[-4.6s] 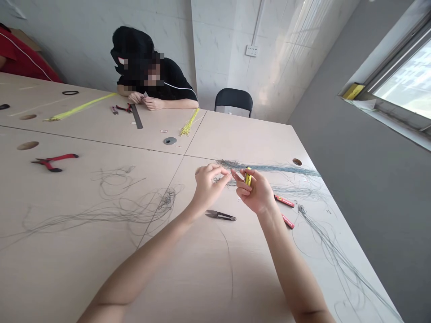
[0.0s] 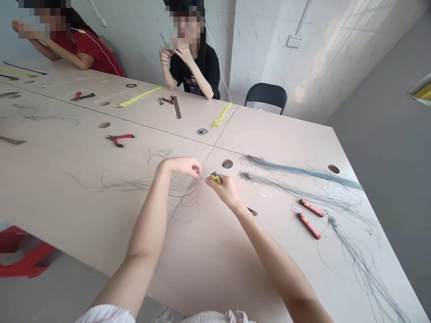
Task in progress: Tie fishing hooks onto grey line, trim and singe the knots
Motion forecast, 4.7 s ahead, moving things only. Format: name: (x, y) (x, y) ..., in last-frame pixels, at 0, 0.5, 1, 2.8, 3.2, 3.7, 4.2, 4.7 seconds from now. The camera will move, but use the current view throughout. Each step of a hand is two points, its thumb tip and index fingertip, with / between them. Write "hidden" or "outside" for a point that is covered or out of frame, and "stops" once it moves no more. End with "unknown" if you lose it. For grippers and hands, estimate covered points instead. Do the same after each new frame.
yellow lighter: (216, 179) (212, 177) (232, 171) outside (286, 175) (284, 173) (287, 173) (290, 174)
grey fishing line with hook: hidden (202, 177) (218, 173) (426, 181) (269, 179) (267, 177) (267, 177) (270, 179)
left hand: (198, 180)/(197, 180) (197, 179)/(202, 179) (196, 176)/(198, 178) (191, 158)/(192, 153) (268, 170)/(270, 181) (269, 176)/(261, 187) (266, 176)/(261, 184) (266, 187)/(248, 205)
right hand: (206, 180)/(209, 186) (203, 178)/(204, 182) (221, 173)/(225, 178) (403, 179)/(415, 190) (272, 175)/(278, 186) (268, 173)/(273, 183) (270, 174)/(276, 184) (273, 179)/(282, 187)

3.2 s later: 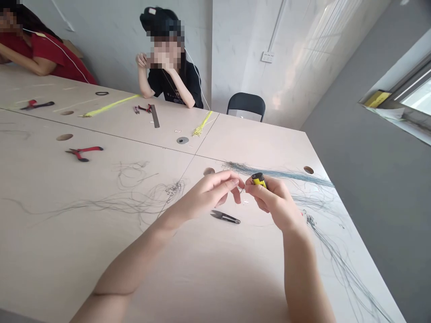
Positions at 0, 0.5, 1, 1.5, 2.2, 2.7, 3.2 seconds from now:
grey fishing line with hook: (243, 188) (242, 186) (241, 186) (243, 189) (245, 188) (240, 179) (240, 177)
left hand: (241, 179)/(245, 190) (243, 184)/(237, 196) (240, 186)/(236, 193) (236, 198)/(220, 218) (242, 187)/(244, 188) (239, 179)/(234, 185) (243, 178)/(239, 185)
right hand: (246, 184)/(253, 194) (242, 181)/(249, 191) (244, 183)/(251, 192) (247, 188)/(257, 195) (244, 191)/(249, 196) (243, 175)/(243, 183) (241, 173)/(241, 180)

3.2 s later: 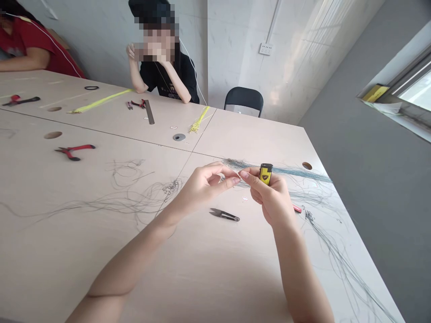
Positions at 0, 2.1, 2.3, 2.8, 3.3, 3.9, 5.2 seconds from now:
yellow lighter: (265, 176) (252, 205) (261, 189) (252, 186) (245, 184) (239, 212) (240, 220)
black thread snips: (225, 214) (237, 203) (242, 183) (240, 197) (235, 181) (233, 205) (269, 169)
grey fishing line with hook: (239, 176) hidden (212, 155) (220, 161) (217, 158) (210, 154) (228, 166)
right hand: (240, 171)/(240, 179) (236, 198)/(231, 202) (246, 176)/(235, 185) (233, 176)/(230, 188) (229, 178)/(228, 187) (232, 206)/(226, 206) (272, 173)/(258, 169)

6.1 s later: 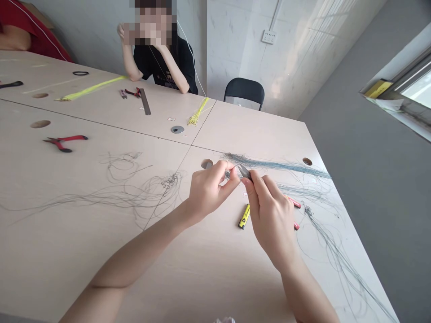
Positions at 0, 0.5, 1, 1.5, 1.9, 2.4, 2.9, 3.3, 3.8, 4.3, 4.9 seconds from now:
yellow lighter: (244, 216) (244, 216) (244, 216) (244, 216) (244, 216) (244, 216) (244, 216) (263, 205) (271, 189) (260, 183) (245, 193)
black thread snips: hidden (246, 176) hidden (243, 178) (216, 205) (214, 209) (224, 213) stops
grey fishing line with hook: (236, 167) (236, 167) (236, 167) (236, 166) (219, 150) (223, 153) (223, 151) (234, 164) (240, 172) (242, 175) (233, 172)
left hand: (233, 167)/(231, 177) (233, 168)/(233, 178) (234, 169)/(233, 177) (232, 168)/(232, 175) (218, 154)/(214, 164) (220, 156)/(218, 165) (222, 156)/(218, 164) (234, 164)/(228, 174) (240, 175)/(235, 184) (240, 181)/(232, 191) (231, 176)/(228, 189)
right hand: (248, 181)/(245, 182) (247, 180)/(244, 176) (248, 181)/(244, 177) (249, 179)/(246, 176) (216, 205)/(219, 205) (212, 210)/(212, 209) (254, 219)/(238, 217) (254, 203)/(254, 206) (244, 175)/(246, 182) (250, 173)/(244, 180) (248, 176)/(237, 193)

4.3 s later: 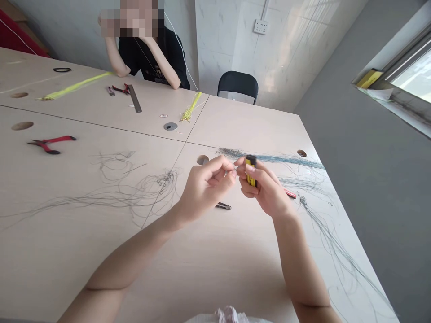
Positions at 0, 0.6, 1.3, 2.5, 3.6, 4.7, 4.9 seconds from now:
yellow lighter: (251, 171) (231, 179) (237, 171) (236, 170) (234, 167) (239, 172) (238, 171)
grey fishing line with hook: (236, 168) (226, 164) (226, 162) (227, 163) (228, 164) (226, 158) (229, 159)
left hand: (235, 173)/(227, 183) (225, 168)/(222, 181) (228, 166)/(224, 177) (228, 167)/(225, 178) (227, 168)/(224, 178) (226, 162)/(225, 172) (229, 164)/(228, 172)
right hand: (244, 165)/(238, 172) (241, 168)/(231, 185) (236, 152)/(241, 178) (236, 155)/(243, 180) (238, 158)/(246, 181) (237, 154)/(241, 178) (236, 155)/(241, 180)

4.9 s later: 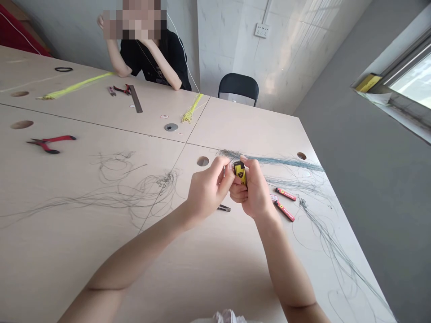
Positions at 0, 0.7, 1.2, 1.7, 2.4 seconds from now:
yellow lighter: (240, 174) (241, 175) (242, 173) (251, 164) (249, 163)
right hand: (237, 157)/(242, 182) (237, 159)/(244, 181) (241, 155)/(244, 179) (229, 157)/(228, 163) (233, 156)/(232, 162)

